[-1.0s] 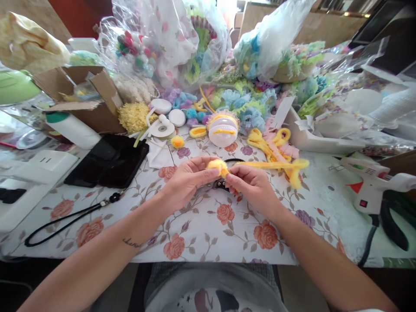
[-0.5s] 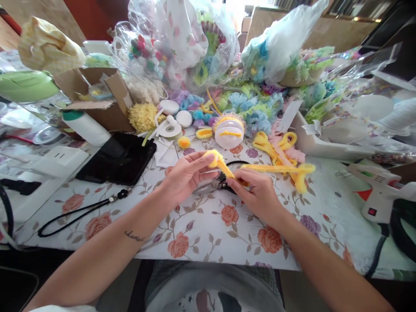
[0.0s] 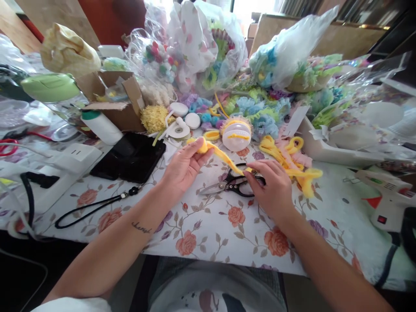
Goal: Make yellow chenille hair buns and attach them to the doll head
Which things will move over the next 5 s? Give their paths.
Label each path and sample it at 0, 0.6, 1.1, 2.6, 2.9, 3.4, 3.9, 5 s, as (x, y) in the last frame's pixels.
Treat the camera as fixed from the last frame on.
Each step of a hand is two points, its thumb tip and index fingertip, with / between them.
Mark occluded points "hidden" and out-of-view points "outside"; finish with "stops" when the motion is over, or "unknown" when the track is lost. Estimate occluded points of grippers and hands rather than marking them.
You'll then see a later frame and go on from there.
yellow chenille stem with coiled end: (209, 146) (202, 146) (202, 149) (212, 155) stops
black-handled scissors: (231, 184) (232, 189) (255, 189) (242, 180) stops
left hand: (202, 139)/(200, 141) (199, 135)/(192, 140) (205, 139)/(201, 144) (214, 147)/(211, 150) stops
right hand: (245, 173)/(242, 169) (249, 193)/(240, 186) (248, 194)/(256, 192) (248, 189)/(256, 191) (249, 189)/(256, 190) stops

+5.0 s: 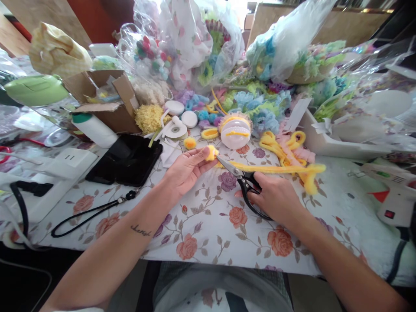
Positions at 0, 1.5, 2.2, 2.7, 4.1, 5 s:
black-handled scissors: (244, 179) (245, 178) (245, 178) (247, 178) (249, 179) (238, 196)
right hand: (253, 189)/(259, 191) (254, 188)/(264, 188) (252, 187)/(263, 188) (253, 184)/(267, 192) (252, 187)/(266, 191) (250, 197)/(246, 191)

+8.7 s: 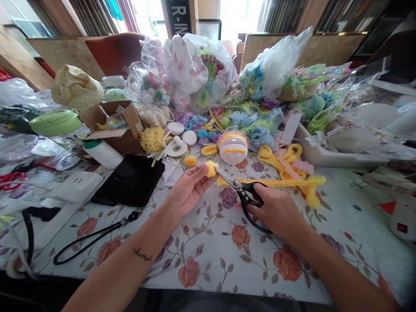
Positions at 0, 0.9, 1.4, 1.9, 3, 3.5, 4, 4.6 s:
yellow chenille stem with coiled end: (212, 169) (208, 165) (229, 183) (243, 189) (242, 195) (287, 169) (261, 177) (252, 189)
black-handled scissors: (244, 191) (247, 192) (238, 220) stops
left hand: (208, 164)/(208, 166) (199, 161)/(201, 162) (222, 180)/(226, 176) (232, 185)/(234, 183) (171, 141)/(171, 142) (109, 109)/(107, 107) unknown
right hand: (253, 202)/(261, 203) (256, 204)/(263, 205) (241, 195)/(245, 183) (242, 196)/(243, 187) (239, 201)/(242, 193) (271, 183)/(274, 169) (260, 181)/(261, 175) (253, 197)/(249, 188)

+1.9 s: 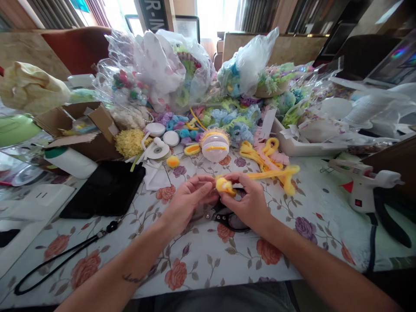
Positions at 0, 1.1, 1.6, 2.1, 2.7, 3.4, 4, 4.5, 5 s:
yellow chenille stem with coiled end: (224, 185) (224, 191) (263, 162) (241, 172) (233, 184) (230, 182) (226, 185) (221, 186) (222, 188)
left hand: (213, 183)/(215, 180) (142, 143)/(142, 144) (72, 112)/(69, 109) unknown
right hand: (223, 192)/(224, 183) (222, 197)/(224, 189) (249, 176)/(252, 163) (240, 176)/(241, 170) (234, 192)/(230, 183) (230, 186)/(227, 179) (228, 192)/(227, 181) (227, 194)/(228, 186) (230, 190)/(225, 185)

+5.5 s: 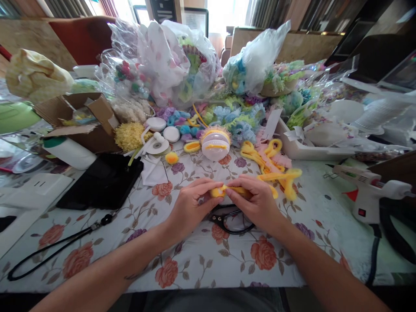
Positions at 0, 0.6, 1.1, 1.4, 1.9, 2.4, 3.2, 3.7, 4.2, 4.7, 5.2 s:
left hand: (222, 196)/(224, 185) (220, 196)/(224, 186) (217, 195)/(223, 186) (216, 194)/(223, 187) (217, 193)/(223, 184) (215, 189)/(219, 180) (216, 190)/(224, 182) (218, 191)/(221, 187) (219, 193)/(223, 189) (220, 194)/(223, 189) (221, 197)/(219, 193)
right hand: (229, 189)/(226, 192) (226, 190)/(224, 195) (226, 192)/(220, 195) (224, 190)/(221, 195) (221, 194)/(214, 190) (225, 196)/(218, 196) (225, 194)/(224, 194) (226, 195)/(223, 198) (223, 193)/(224, 199) (222, 195)/(224, 199) (224, 198)/(228, 195)

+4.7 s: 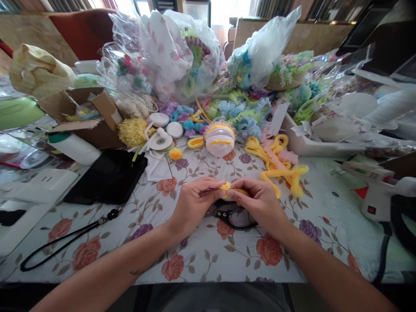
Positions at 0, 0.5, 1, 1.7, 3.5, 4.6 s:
yellow chenille stem with coiled end: (226, 186) (228, 190) (222, 185) (218, 177) (202, 167) (198, 163)
white hot glue gun: (378, 185) (378, 185) (378, 185) (378, 185) hidden (241, 180)
left hand: (226, 190)/(229, 185) (227, 193)/(224, 189) (229, 194)/(225, 182) (218, 182)/(217, 168) (195, 166)/(193, 161) (193, 164)/(193, 157)
right hand: (228, 191)/(229, 195) (230, 194)/(234, 191) (229, 188)/(231, 193) (225, 191)/(228, 186) unknown

